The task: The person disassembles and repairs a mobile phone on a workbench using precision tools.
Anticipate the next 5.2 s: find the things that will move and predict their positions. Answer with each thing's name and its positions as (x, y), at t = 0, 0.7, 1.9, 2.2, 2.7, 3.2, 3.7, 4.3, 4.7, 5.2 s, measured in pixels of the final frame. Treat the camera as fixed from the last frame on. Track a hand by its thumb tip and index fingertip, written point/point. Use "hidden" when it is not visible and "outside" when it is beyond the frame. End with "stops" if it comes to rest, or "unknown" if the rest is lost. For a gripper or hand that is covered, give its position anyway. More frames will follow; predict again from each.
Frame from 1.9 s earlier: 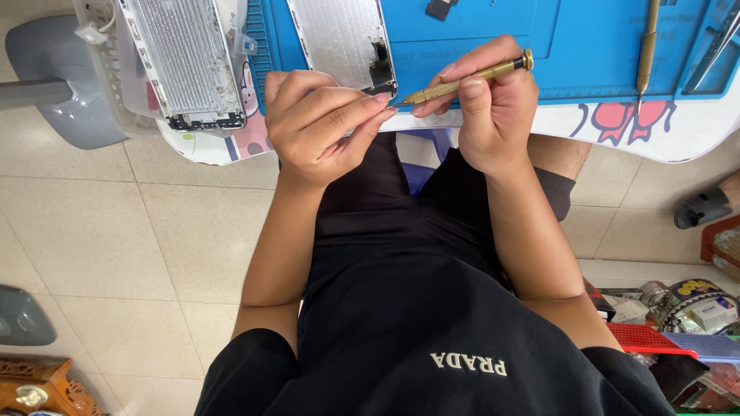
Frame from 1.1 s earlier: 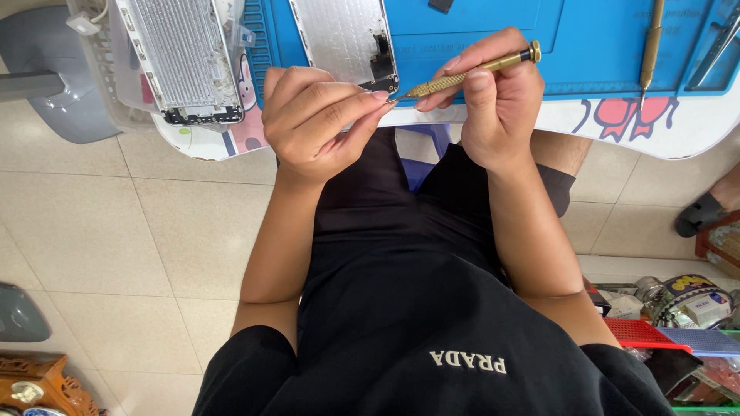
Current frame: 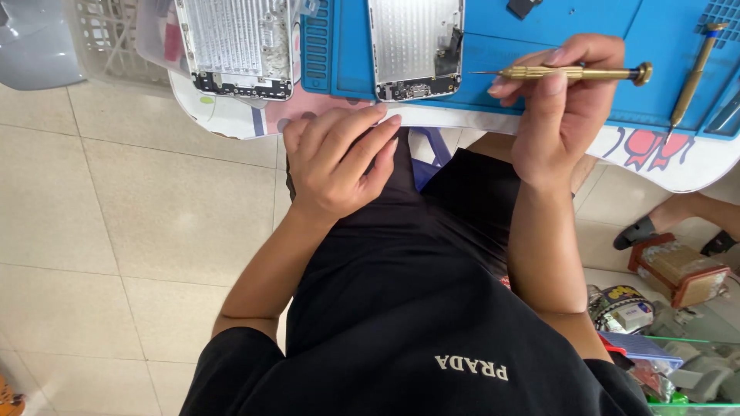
gold precision screwdriver with black band: (567, 74) (478, 67) (450, 70) (447, 70) (432, 81) (415, 90) (402, 100) (388, 103) (393, 104) (381, 107)
left hand: (394, 135)/(394, 124) (378, 122)/(391, 103) (377, 122)/(392, 102) (376, 120)/(392, 101) (374, 123)/(391, 107) (371, 129)/(390, 111) (368, 129)/(391, 110) stops
right hand: (550, 68)/(554, 63) (441, 68)/(450, 55) (410, 75)/(429, 56) (407, 75)/(427, 57) (392, 84)/(404, 74) (401, 103)/(426, 70) (391, 104)/(400, 91) (379, 108)/(407, 104) (384, 110)/(419, 113) (376, 114)/(403, 111)

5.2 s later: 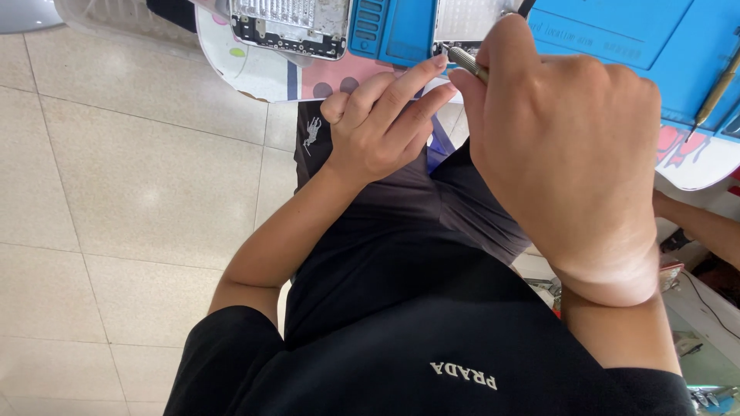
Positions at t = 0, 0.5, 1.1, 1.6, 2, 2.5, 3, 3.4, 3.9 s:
gold precision screwdriver with black band: (469, 64) hidden hidden outside outside outside outside (703, 25) (682, 27)
left hand: (412, 99)/(446, 77) (413, 100)/(442, 85) (429, 105)/(452, 84) (455, 100)/(478, 74) (562, 17)/outside (554, 6)/outside (574, 27)/outside (580, 52)/(600, 12) (574, 54)/(587, 33)
right hand: (459, 72)/(497, 68) (448, 57)/(496, 74) (470, 49)/(535, 46) (728, 30)/outside outside outside outside outside/(697, 6) (723, 18)/(675, 10)

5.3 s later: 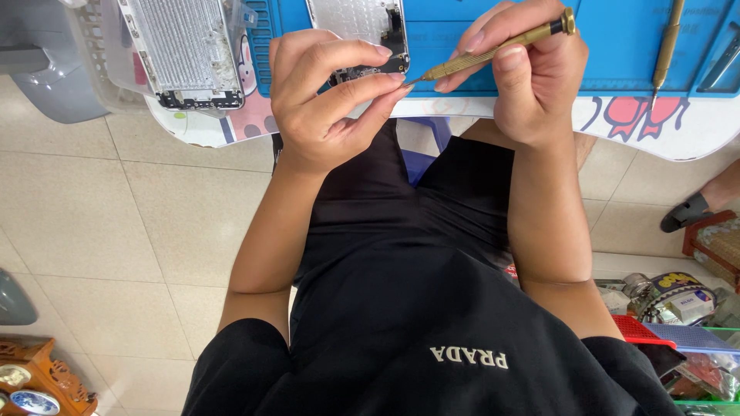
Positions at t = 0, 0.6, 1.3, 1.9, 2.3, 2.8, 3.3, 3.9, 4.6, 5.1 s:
gold precision screwdriver with black band: (490, 52) (492, 52) (490, 53) (489, 53) (489, 47) (562, 8) (462, 36) (451, 54) (441, 56) (420, 65)
left hand: (408, 86)/(397, 81) (410, 90)/(397, 82) (409, 88)/(396, 81) (410, 91)/(392, 85) (407, 93)/(385, 78) (378, 90)/(376, 62) (371, 83)/(362, 67) (368, 81)/(362, 58) (368, 87)/(366, 58) (372, 94)/(369, 67)
right hand: (510, 43)/(484, 36) (511, 50)/(485, 37) (508, 50)/(483, 36) (506, 50)/(480, 46) (507, 42)/(481, 39) (524, 10)/(530, 5) (441, 45)/(440, 28) (418, 61)/(429, 42) (392, 62)/(416, 46) (407, 88)/(428, 40)

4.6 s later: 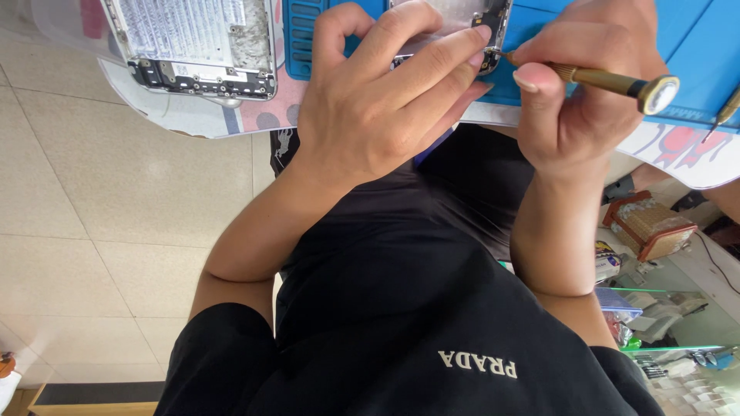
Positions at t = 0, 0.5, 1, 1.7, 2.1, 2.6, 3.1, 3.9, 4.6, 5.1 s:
gold precision screwdriver with black band: (584, 76) (556, 85) (555, 95) (554, 112) (548, 113) (566, 102) (535, 107) (682, 222) (582, 251) (672, 243)
left hand: (448, 89)/(464, 54) (458, 103)/(473, 70) (466, 99)/(470, 79) (472, 100)/(475, 79) (472, 103)/(469, 88) (470, 104)/(470, 87) (473, 100)/(469, 84) (493, 119)/(509, 82) (506, 121)/(534, 68) (497, 109)/(451, 100)
right hand: (513, 73)/(536, 49) (513, 105)/(598, 61) (529, 114)/(556, 109) (514, 100)/(584, 115) (510, 100)/(580, 122) (516, 103)/(590, 104) (518, 109)/(567, 110) (673, 226)/(693, 211) (592, 254)/(580, 238) (679, 239)/(627, 229)

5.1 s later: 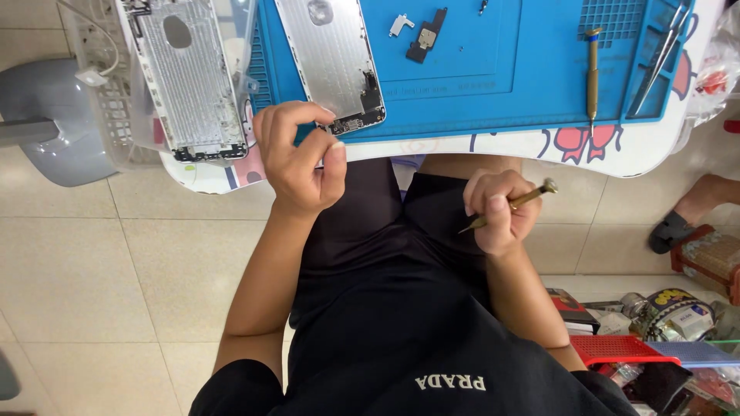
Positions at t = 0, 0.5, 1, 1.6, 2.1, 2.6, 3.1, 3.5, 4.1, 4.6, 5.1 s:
gold precision screwdriver with black band: (511, 206) (516, 158) (497, 122) (478, 125) (526, 105) (524, 87) (509, 93) (512, 91) (514, 92) (513, 91) (502, 79)
left hand: (346, 140)/(333, 143) (328, 148)/(328, 168) (313, 138)/(339, 145) (309, 149)/(325, 136) (363, 168)/(354, 152) (367, 158)/(353, 142) (367, 156)/(355, 142) (367, 156)/(355, 142) (365, 154)/(355, 141) stops
right hand: (501, 199)/(492, 207) (521, 177)/(503, 141) (497, 142)/(485, 105) (469, 139)/(459, 103) (521, 115)/(508, 86) (515, 87)/(513, 61) (495, 90)/(510, 77) (499, 91)/(503, 77) (501, 90)/(503, 76) (499, 88)/(508, 72) (488, 75)/(500, 58)

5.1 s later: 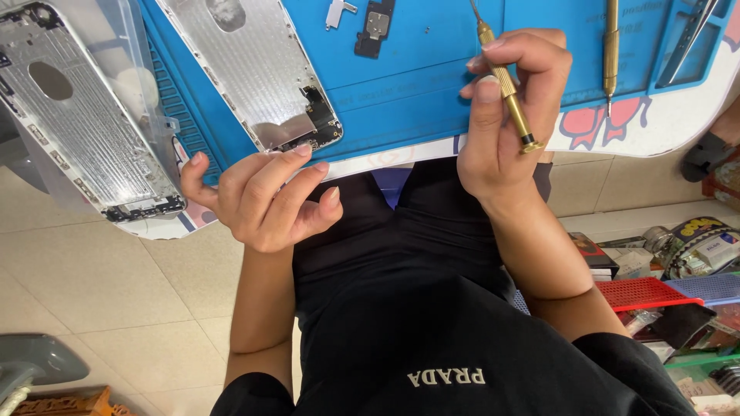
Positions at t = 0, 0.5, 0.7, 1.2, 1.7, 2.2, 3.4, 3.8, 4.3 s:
gold precision screwdriver with black band: (503, 81) (494, 82) (490, 83) (491, 85) (486, 109) (423, 136) (404, 156) (404, 155) (409, 150)
left hand: (332, 185)/(322, 164) (335, 179)/(323, 163) (335, 180)/(321, 163) (335, 182)/(321, 163) (332, 158)/(310, 154) (332, 156)/(305, 158) (333, 166)/(319, 168) (329, 167)/(324, 171) (336, 170)/(319, 172)
right hand: (482, 78)/(501, 46) (470, 69)/(476, 55) (466, 69)/(469, 55) (467, 75)/(471, 62) (468, 111)/(473, 87) (406, 145)/(404, 117) (376, 169)/(380, 143) (376, 170)/(380, 143) (383, 164)/(386, 136)

